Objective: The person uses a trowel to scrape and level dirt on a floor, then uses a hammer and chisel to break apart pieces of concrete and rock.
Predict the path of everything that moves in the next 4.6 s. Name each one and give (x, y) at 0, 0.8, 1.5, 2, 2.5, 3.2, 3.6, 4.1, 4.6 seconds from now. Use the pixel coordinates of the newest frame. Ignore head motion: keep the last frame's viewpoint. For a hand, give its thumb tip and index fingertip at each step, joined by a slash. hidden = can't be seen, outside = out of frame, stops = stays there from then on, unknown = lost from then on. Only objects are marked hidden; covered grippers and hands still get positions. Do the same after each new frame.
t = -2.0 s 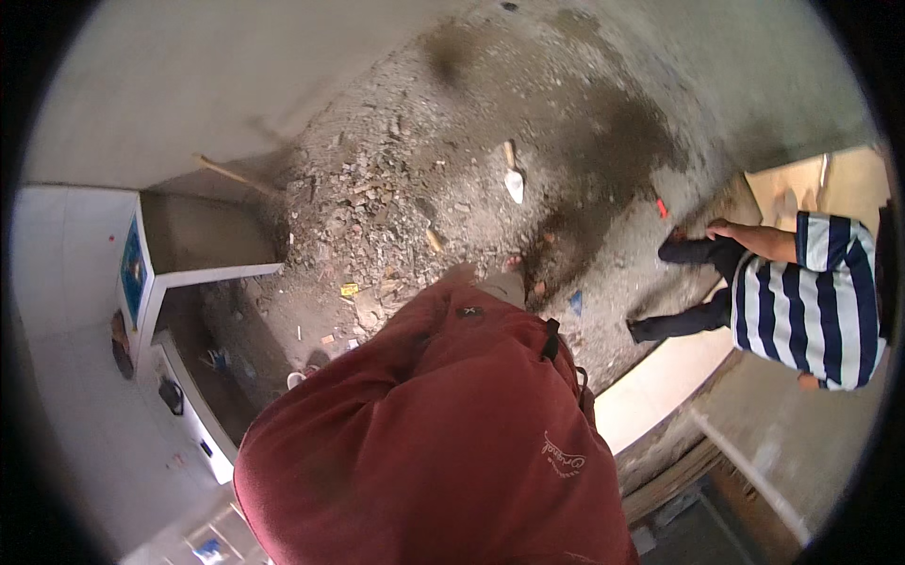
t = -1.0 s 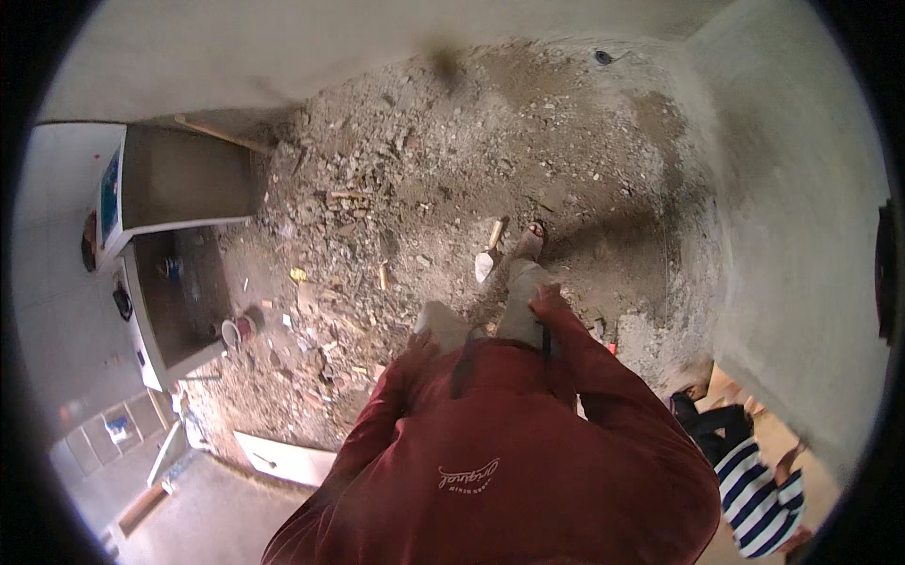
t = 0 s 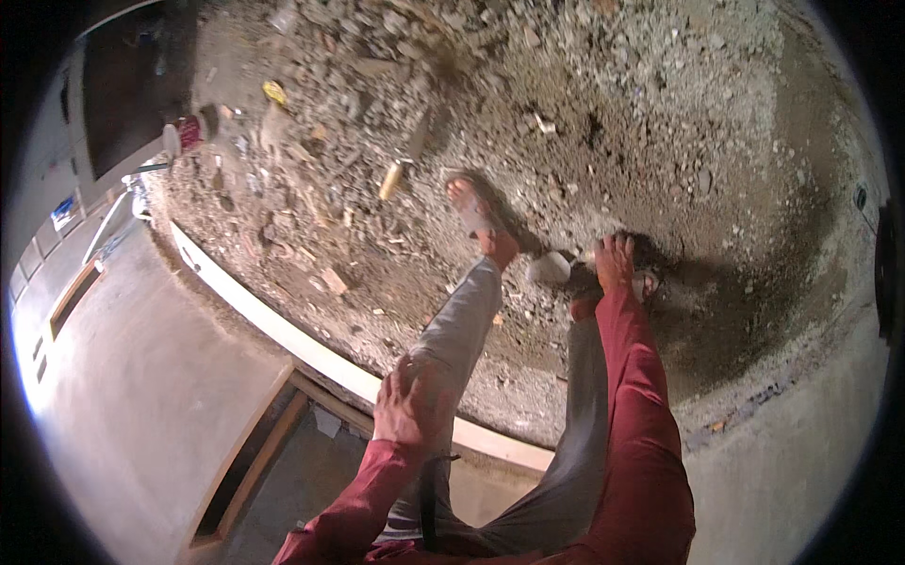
pointed trowel with wooden handle: (566, 266) (636, 196) (586, 286) (533, 268) (439, 264) (340, 195) (297, 268) (311, 239) (368, 275)
tan brick chunk: (334, 280) (334, 280) (334, 280) (334, 280) (334, 280) (334, 280) (334, 280) (297, 271) (279, 288)
left hand: (444, 398)/(431, 365) (449, 398)/(436, 373) (485, 422)/(479, 403) (484, 425)/(485, 415) (482, 386)/(485, 375) (412, 396)/(395, 387) (422, 409)/(404, 402) (422, 407)/(398, 399) (422, 404)/(399, 392)
right hand: (604, 253)/(603, 242) (631, 248)/(646, 234) (615, 312)/(632, 298) (578, 285)/(588, 244) (474, 261)/(471, 240) (348, 186)/(336, 175) (318, 268)/(308, 262) (312, 243)/(312, 226) (364, 259)/(356, 248)

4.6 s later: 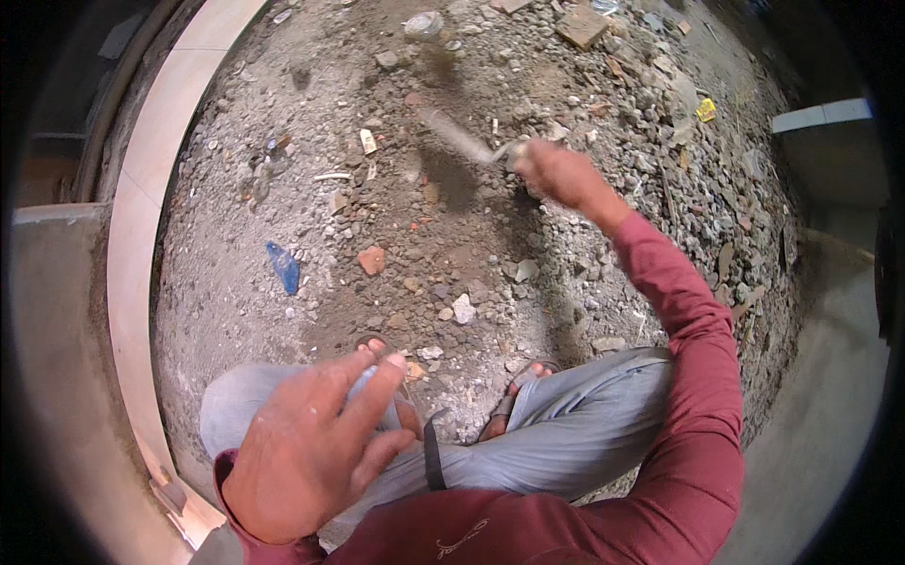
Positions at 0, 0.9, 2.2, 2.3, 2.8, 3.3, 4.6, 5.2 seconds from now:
pointed trowel with wooden handle: (474, 145) (527, 81) (603, 64) (575, 77) (642, 84) (642, 149) (708, 145) (489, 77)
left hand: (394, 450)/(394, 365) (439, 406)/(434, 333) (323, 387)/(308, 325) (331, 389)/(317, 324) (306, 402)/(305, 344) (353, 420)/(351, 347) (465, 474)/(447, 414) (605, 419)/(580, 402)
right hand: (530, 164)/(543, 152) (547, 106)/(562, 106) (619, 104)/(618, 101) (611, 121)/(612, 112) (652, 117)/(654, 117) (645, 197)/(651, 192) (708, 178)/(715, 180) (508, 92)/(505, 79)

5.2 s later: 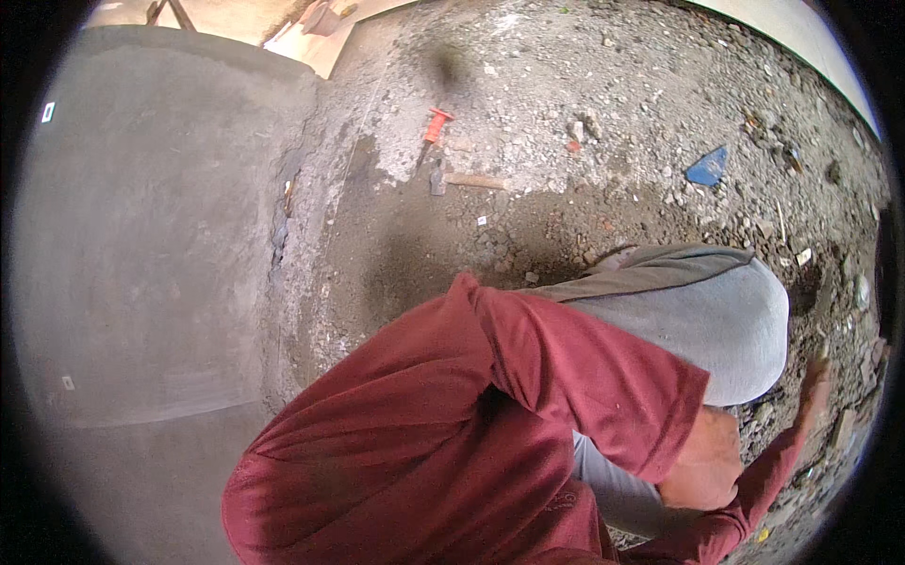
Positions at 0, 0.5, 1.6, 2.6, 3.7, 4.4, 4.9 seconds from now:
pointed trowel with wooden handle: (823, 343) (768, 352) (636, 496) stops
hammer with wooden handle: (464, 179) hidden hidden (822, 207) (759, 504) (747, 496) hidden
chisel with orange hand guard: (433, 131) (433, 131) (460, 185) (803, 179) (794, 520) (729, 496) (742, 491)
left hand: (700, 520)/(708, 498) (522, 121)/(530, 108) (451, 193)/(455, 183) (796, 173)/(814, 173) (777, 533)/(782, 532) (719, 496)/(726, 502) (736, 489)/(743, 489)
right hand: (813, 362)/(820, 357) (765, 422)/(780, 415) (794, 435)/(804, 429) (836, 246)/(826, 263) (747, 448)/(735, 444) (709, 461)/(705, 457) (694, 560)/(691, 556)

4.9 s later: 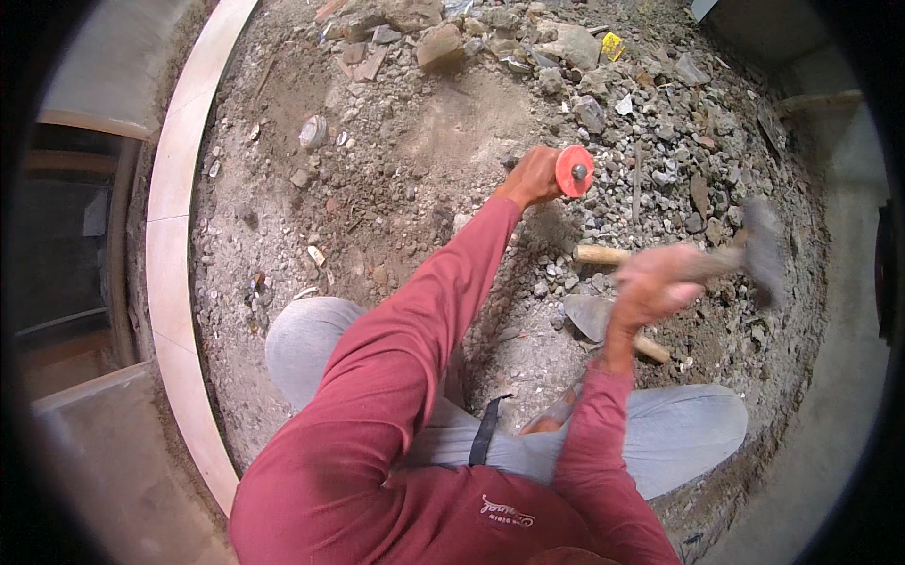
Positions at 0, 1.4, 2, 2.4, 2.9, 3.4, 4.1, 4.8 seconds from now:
hammer with wooden handle: (725, 260) (576, 240) (583, 244) (589, 245) (579, 232) (571, 239) (542, 188) (493, 109)
chisel with orange hand guard: (571, 172) (555, 185) (547, 204) (524, 168) (459, 61) (504, 129) (310, 177) (329, 210)
flat gray concrete slab: (436, 138) (436, 138) (436, 138) (436, 135) (398, 145) (362, 155) stops
flat pale concrete piece: hidden hidden hidden hidden (492, 116) (426, 171) (423, 190) (423, 190)
left hand: (574, 182)/(571, 167) (548, 196)/(558, 157) (538, 203)/(553, 168) (521, 175)/(518, 159) (471, 73)/(473, 51) (522, 138)/(517, 130) (330, 177)/(317, 177) (335, 221)/(316, 215)
right hand: (663, 244)/(661, 244) (561, 252)/(560, 260) (567, 252)/(566, 262) (572, 253)/(571, 267) (562, 238)/(562, 251) (564, 251)/(565, 263) (568, 211)/(581, 201) (509, 115)/(529, 102)

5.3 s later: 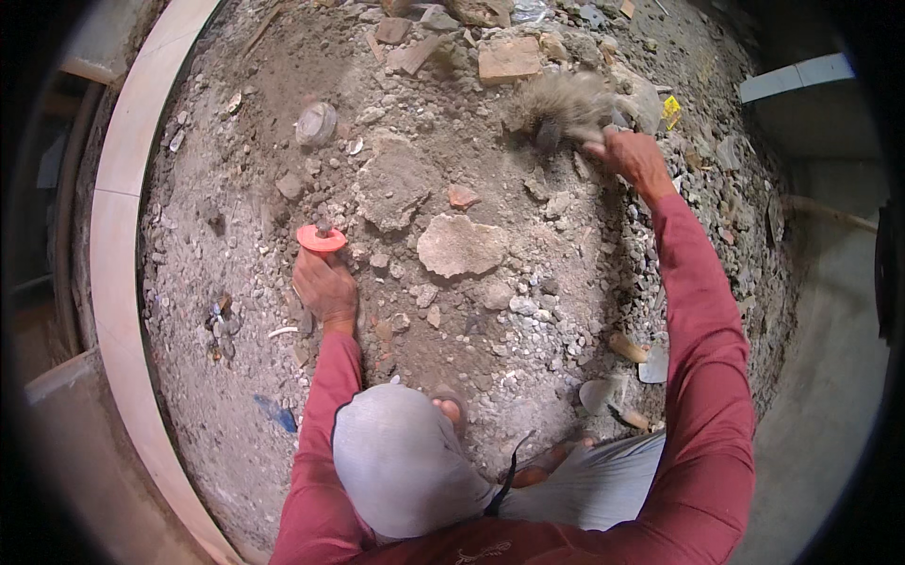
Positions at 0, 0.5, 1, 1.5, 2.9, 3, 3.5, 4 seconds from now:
hammer with wooden handle: (568, 134) (485, 157) (449, 191) (549, 86) (502, 85) outside (526, 136) (689, 246)
tan brick chunk: (509, 59) (509, 59) (509, 59) (529, 50) (547, 46) stops
right hand: (580, 150)/(605, 148) (512, 175)/(533, 164) (484, 204)/(515, 186) (552, 111)/(575, 125) (530, 111)/(540, 136) (522, 18)/(525, 49) (535, 172)/(550, 183) (691, 278)/(702, 282)

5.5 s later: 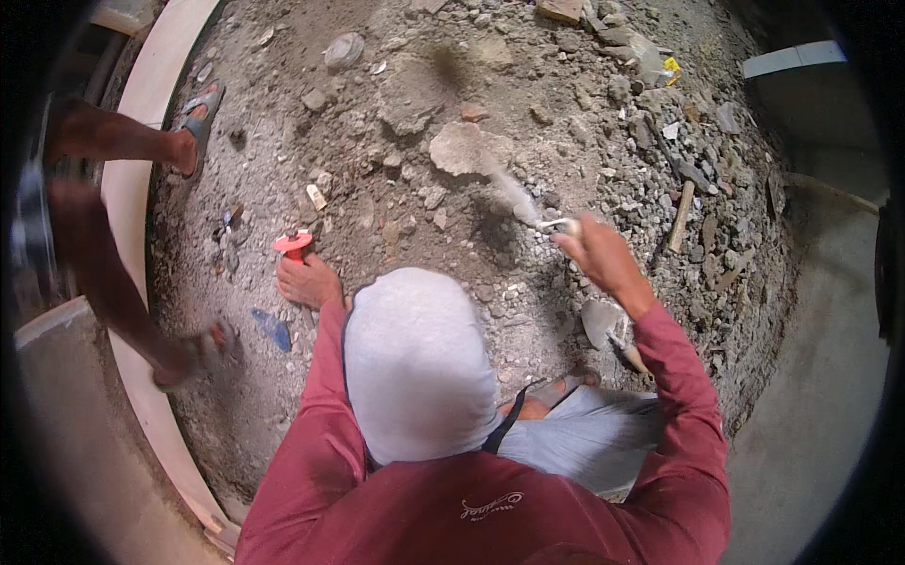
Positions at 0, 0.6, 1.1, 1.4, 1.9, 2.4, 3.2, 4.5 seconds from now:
rounded trowel with wooden handle: (533, 212) (542, 44) (476, 50) (518, 32) (441, 46) (412, 73) (327, 76) (478, 89)
chisel with orange hand guard: (293, 244) (293, 253) (296, 250) (302, 250) (304, 247) (307, 245) (315, 233) hidden
flat gray concrete slab: (409, 96) (409, 96) (448, 19) outside outside stops
flat pale concrete piece: (467, 148) outside outside stops
small red brick fragment: (474, 113) (500, 35) hidden hidden hidden hidden hidden (540, 51)
left hand: (304, 255)/(287, 259) (306, 261)/(285, 266) (308, 259)/(288, 263) (313, 255)/(289, 258) (314, 253)/(292, 256) (319, 256)/(297, 257) (325, 249)/(306, 247) (395, 428)/(390, 427)
right hand: (559, 238)/(580, 233) (559, 61)/(584, 59) (486, 58)/(502, 53) (522, 34)/(547, 32) (427, 44)/(443, 35) (434, 68)/(447, 55) (342, 90)/(362, 82) (464, 125)/(479, 110)

